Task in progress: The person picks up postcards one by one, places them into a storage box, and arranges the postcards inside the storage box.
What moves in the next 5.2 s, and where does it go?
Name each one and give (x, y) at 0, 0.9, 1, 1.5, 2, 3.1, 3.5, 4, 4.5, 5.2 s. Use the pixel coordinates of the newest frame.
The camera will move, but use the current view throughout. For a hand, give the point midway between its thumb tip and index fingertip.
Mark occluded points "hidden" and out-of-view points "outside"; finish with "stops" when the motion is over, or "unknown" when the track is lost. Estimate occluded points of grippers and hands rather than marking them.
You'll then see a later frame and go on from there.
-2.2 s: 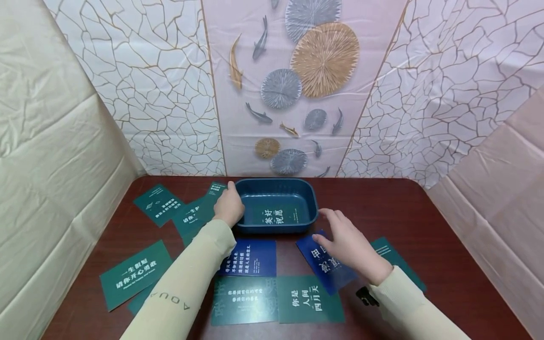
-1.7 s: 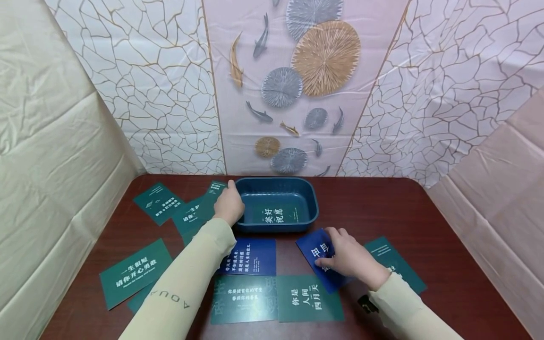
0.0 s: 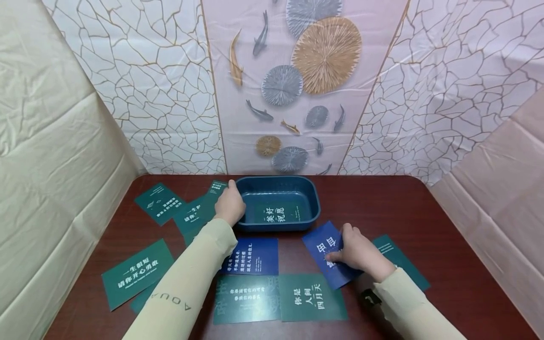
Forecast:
blue postcard with four large white characters: (332, 255) (340, 251) (340, 250) (344, 240) (341, 234) (331, 208) (320, 192) (297, 187) (290, 189) (283, 194)
right hand: (339, 246) (346, 230) (347, 230) (351, 220) (350, 214) (346, 192) (340, 181) (315, 176) (305, 179) (292, 185)

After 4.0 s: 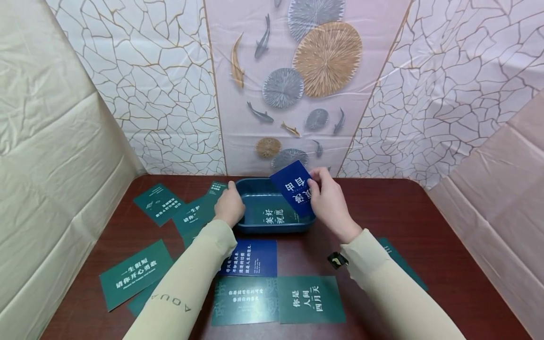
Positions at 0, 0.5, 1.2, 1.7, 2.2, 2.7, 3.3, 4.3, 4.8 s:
blue postcard with four large white characters: (297, 189) (290, 191) (283, 196) (279, 198) (277, 202) (275, 208) (274, 212) stops
right hand: (315, 178) (305, 181) (292, 186) (288, 189) (284, 192) (280, 197) (278, 203) (278, 207) (278, 208)

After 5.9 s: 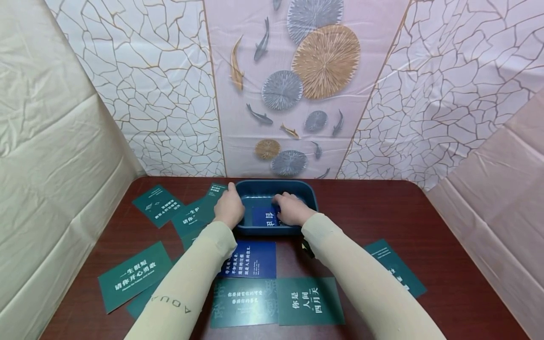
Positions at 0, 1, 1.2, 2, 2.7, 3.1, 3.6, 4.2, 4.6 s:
right hand: (280, 207) (305, 197) (322, 204) (373, 241) (386, 249) (389, 252) (389, 258) stops

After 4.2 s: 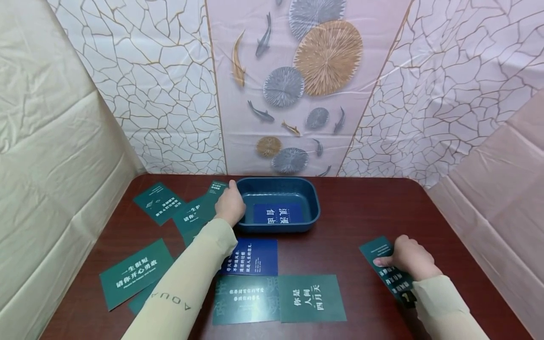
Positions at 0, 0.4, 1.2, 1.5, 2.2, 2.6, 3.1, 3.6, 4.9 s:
green postcard with three lines of white text: (393, 268) (394, 270) (390, 258) (386, 247) (371, 209) (354, 191) (322, 183) (299, 184) (286, 187)
right hand: (390, 255) (392, 254) (391, 233) (388, 221) (381, 191) (371, 179) (343, 173) (319, 176) (301, 181)

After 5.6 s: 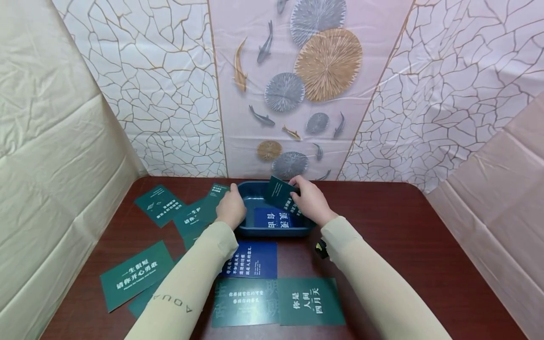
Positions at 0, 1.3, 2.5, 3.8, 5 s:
green postcard with three lines of white text: (285, 196) (282, 197) (279, 205) (277, 214) (276, 218)
right hand: (294, 189) (293, 190) (288, 197) (285, 208) (282, 214)

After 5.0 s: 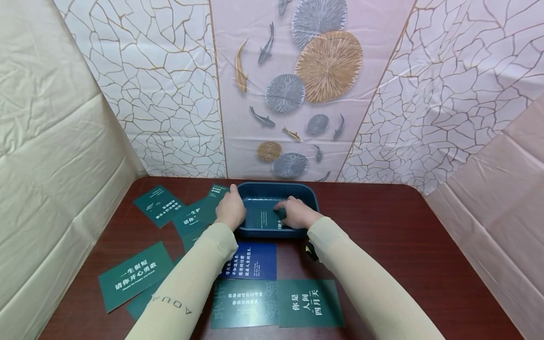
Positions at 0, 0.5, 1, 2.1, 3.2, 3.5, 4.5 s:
right hand: (282, 215) (285, 211) (293, 217) (303, 280) (308, 292) stops

